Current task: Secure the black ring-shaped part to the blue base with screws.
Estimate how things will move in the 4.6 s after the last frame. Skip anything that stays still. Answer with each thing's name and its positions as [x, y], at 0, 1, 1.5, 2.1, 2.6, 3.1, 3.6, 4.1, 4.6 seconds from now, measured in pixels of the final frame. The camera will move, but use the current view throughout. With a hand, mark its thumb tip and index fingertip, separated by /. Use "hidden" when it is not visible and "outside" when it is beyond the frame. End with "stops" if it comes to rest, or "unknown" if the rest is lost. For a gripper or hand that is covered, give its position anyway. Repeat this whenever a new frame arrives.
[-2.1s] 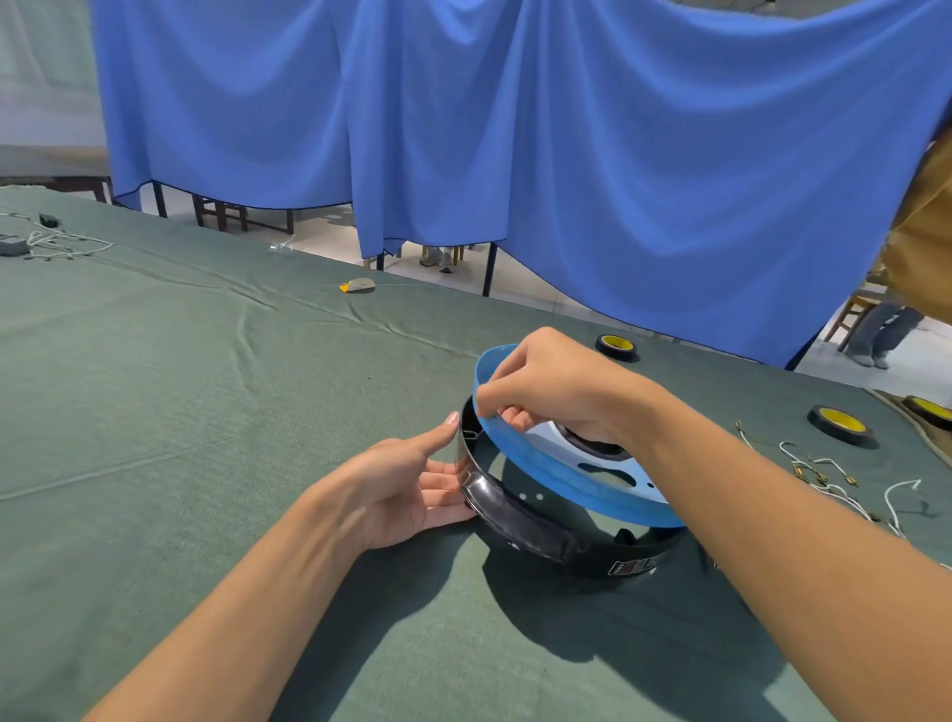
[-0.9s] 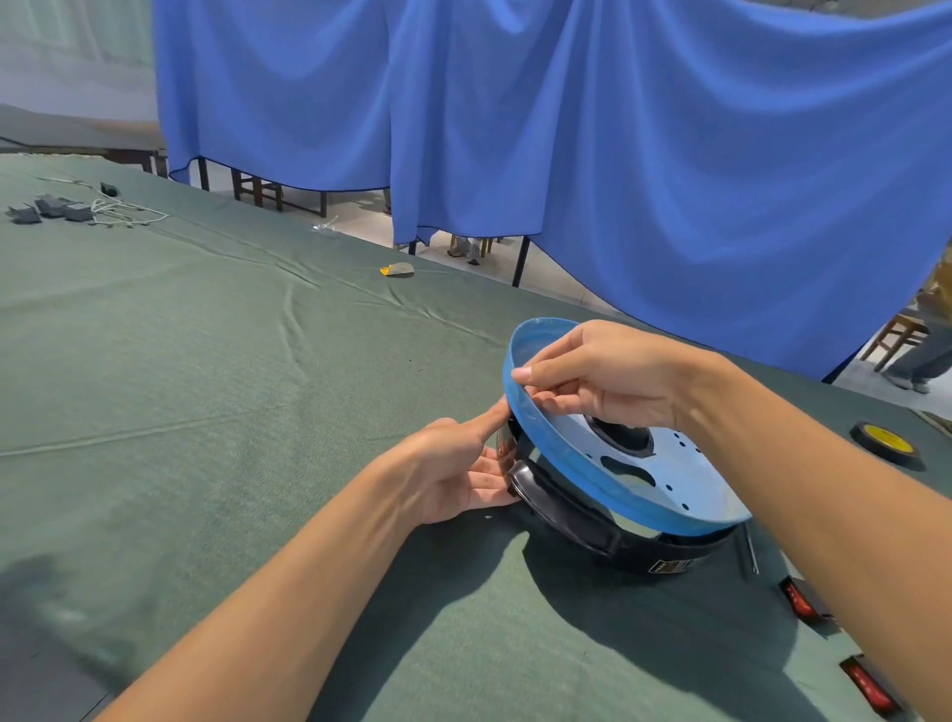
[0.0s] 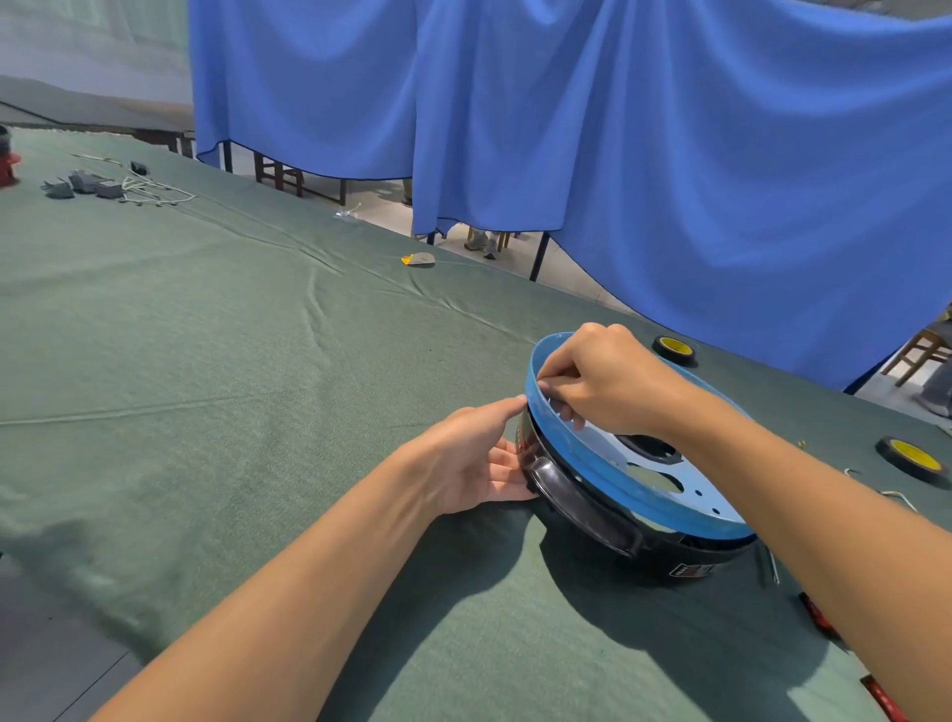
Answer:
left hand: [537, 401]/[534, 455] [543, 401]/[540, 464] [551, 391]/[539, 466] [549, 374]/[541, 464] [547, 381]/[540, 462] [526, 366]/[537, 464] [543, 380]/[539, 467] [541, 380]/[539, 466] [547, 377]/[548, 477]
right hand: [546, 379]/[556, 412] [570, 386]/[556, 404] [553, 393]/[558, 415] [546, 378]/[551, 394] [549, 387]/[552, 401] [550, 396]/[536, 405] [555, 397]/[542, 408] [556, 400]/[552, 417] [537, 399]/[575, 428]

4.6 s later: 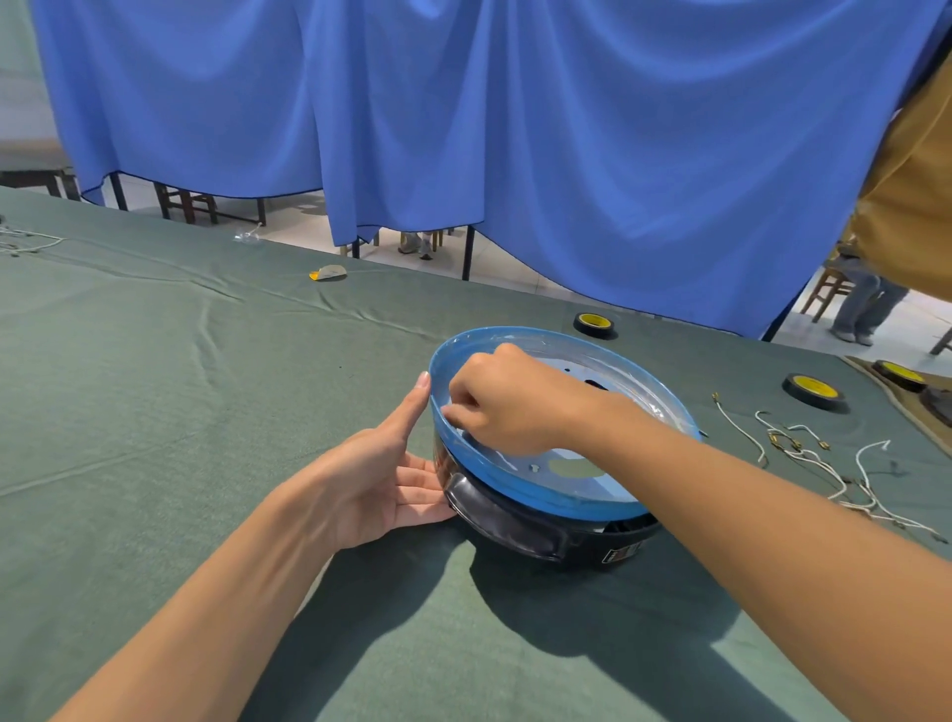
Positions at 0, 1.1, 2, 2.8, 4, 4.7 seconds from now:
round blue base with holes: [567, 424] [563, 421] [567, 420] [563, 423] [585, 496] [587, 497]
black ring-shaped part with handle: [555, 530] [549, 525] [548, 526] [535, 523] [535, 608] [537, 619]
small metal screw: hidden hidden hidden [455, 407] [455, 442] [455, 442]
left hand: [441, 379]/[458, 481] [446, 381]/[453, 473] [445, 382]/[452, 474] [470, 407]/[457, 468] [446, 401]/[453, 482] [452, 409]/[459, 483]
right hand: [437, 402]/[480, 425] [469, 409]/[439, 419] [462, 410]/[453, 427] [599, 535]/[621, 520] [450, 423]/[459, 420] [473, 423]/[451, 443]

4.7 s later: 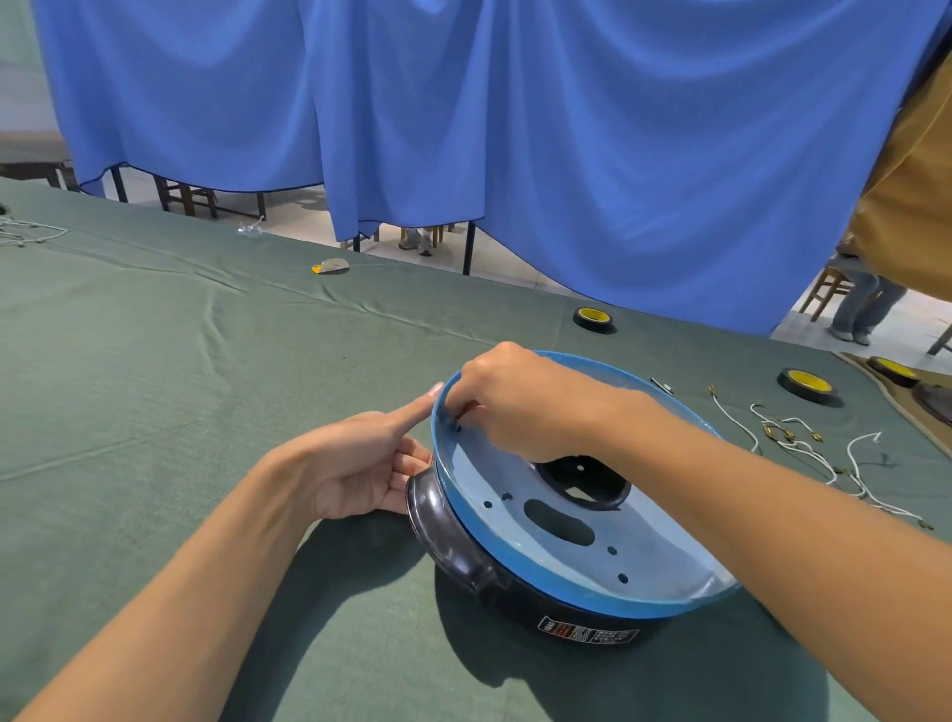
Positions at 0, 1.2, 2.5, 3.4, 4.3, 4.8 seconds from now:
round blue base with holes: [585, 482] [579, 480] [581, 479] [491, 439] [537, 450] [579, 459]
black ring-shaped part with handle: [535, 598] [535, 593] [534, 594] [450, 550] [500, 563] [538, 568]
yellow-handled screwdriver: hidden hidden hidden [689, 465] [709, 391] [575, 330]
small metal screw: [457, 429] hidden [480, 431] stops
left hand: [454, 396]/[461, 469] [449, 399]/[456, 461] [463, 389]/[458, 474] [405, 387]/[407, 434] [444, 390]/[444, 441] [477, 387]/[473, 452]
right hand: [474, 411]/[453, 429] [470, 411]/[469, 423] [482, 375]/[536, 411] [702, 498]/[702, 503] [693, 382]/[702, 368] [580, 311]/[596, 251]

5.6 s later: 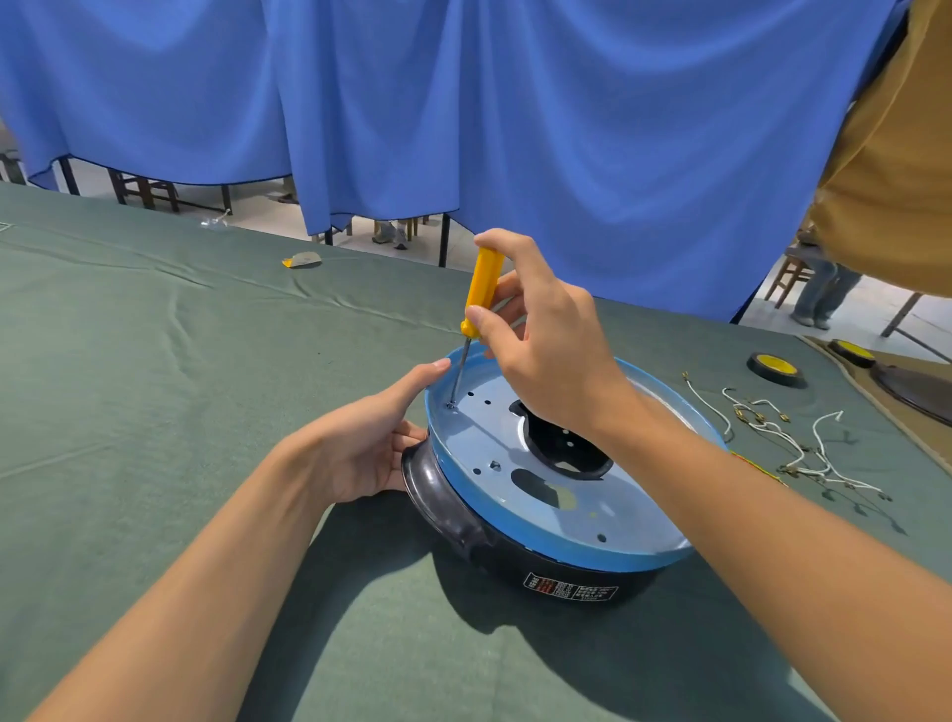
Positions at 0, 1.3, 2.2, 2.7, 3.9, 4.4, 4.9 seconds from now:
right hand: [467, 305]/[475, 242] [476, 298]/[448, 271] [443, 273]/[493, 297] [459, 297]/[486, 315] [440, 306]/[467, 305] [445, 288]/[472, 299] [438, 272]/[494, 283]

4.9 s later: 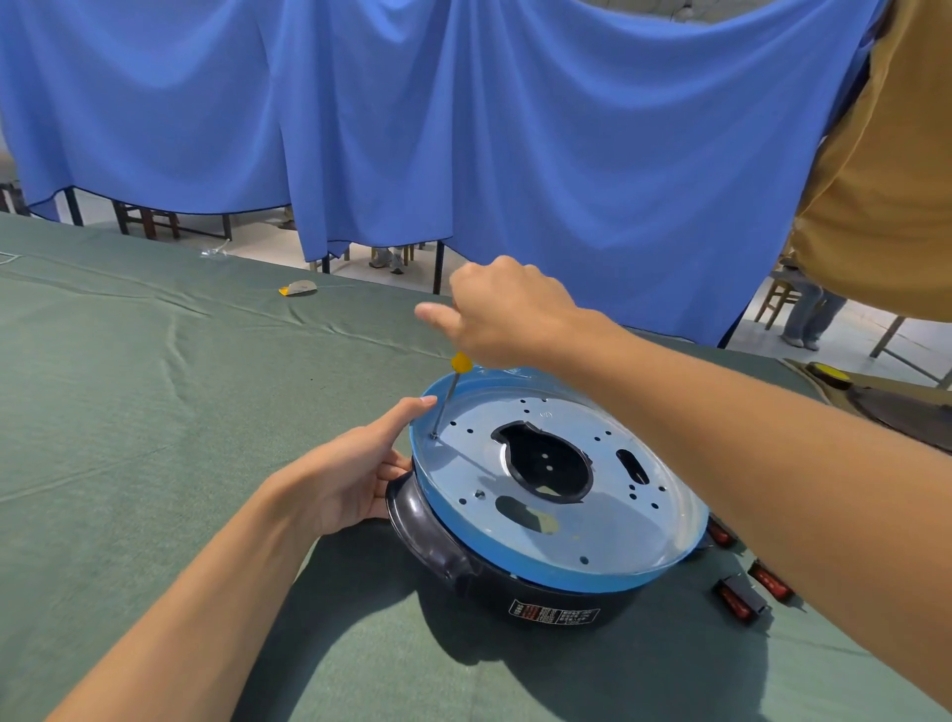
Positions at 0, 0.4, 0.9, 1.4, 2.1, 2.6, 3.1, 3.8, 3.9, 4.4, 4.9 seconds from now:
round blue base with holes: [555, 473] [553, 473] [555, 474] [552, 489] [576, 506] stops
black ring-shaped part with handle: [513, 585] [512, 584] [512, 586] [515, 612] [541, 639] stops
yellow-handled screwdriver: [463, 360] [454, 360] [456, 363] [458, 375] [466, 397] [469, 404] [457, 401] [453, 402] [457, 408] [454, 397] [452, 400]
small metal screw: [434, 436] [433, 435] [434, 435] [427, 459] [445, 486] stops
left hand: [440, 411]/[439, 476] [439, 409]/[438, 475] [441, 407]/[440, 474] [431, 413]/[432, 467] [455, 432]/[411, 483] [492, 476]/[474, 458] [473, 456]/[481, 448] [479, 442]/[480, 449] [485, 433]/[482, 434] [462, 432]/[482, 431] [462, 440]/[474, 458]
right hand: [422, 304]/[474, 315] [410, 312]/[463, 312] [435, 337]/[457, 337] [433, 340]/[451, 362] [441, 359]/[450, 379] [465, 358]/[476, 372] [438, 375]/[457, 377] [427, 368]/[438, 363] [442, 358]/[450, 355] [425, 368]/[452, 353] [432, 375]/[450, 366]

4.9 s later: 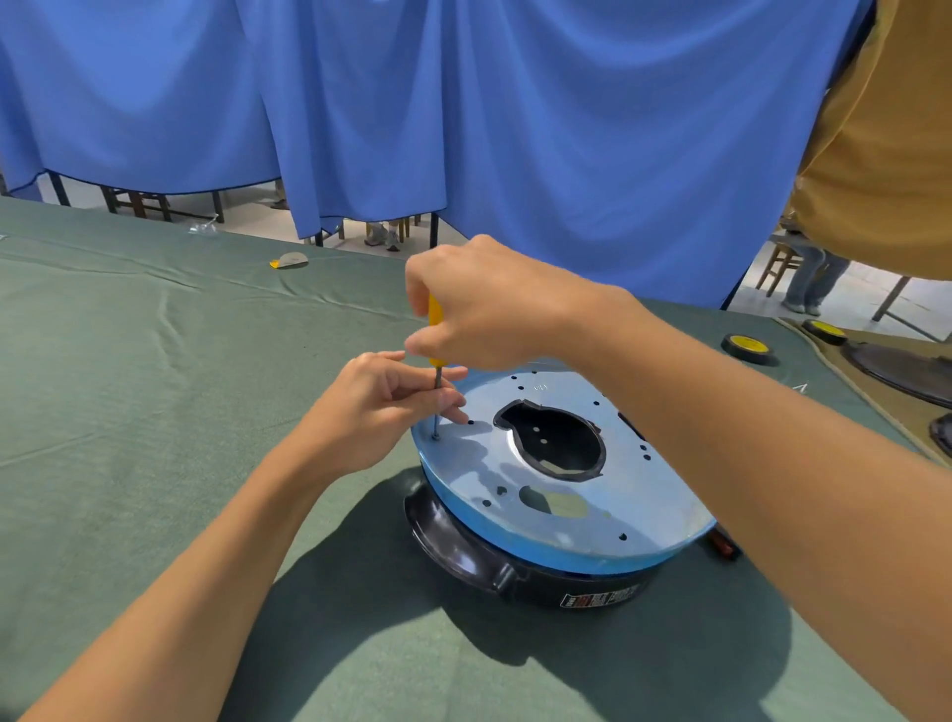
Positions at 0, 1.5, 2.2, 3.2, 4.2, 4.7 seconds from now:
right hand: [416, 326]/[433, 317] [416, 334]/[450, 306] [428, 292]/[451, 279] [447, 318]/[445, 314] [416, 314]/[452, 308] [405, 310]/[445, 296]

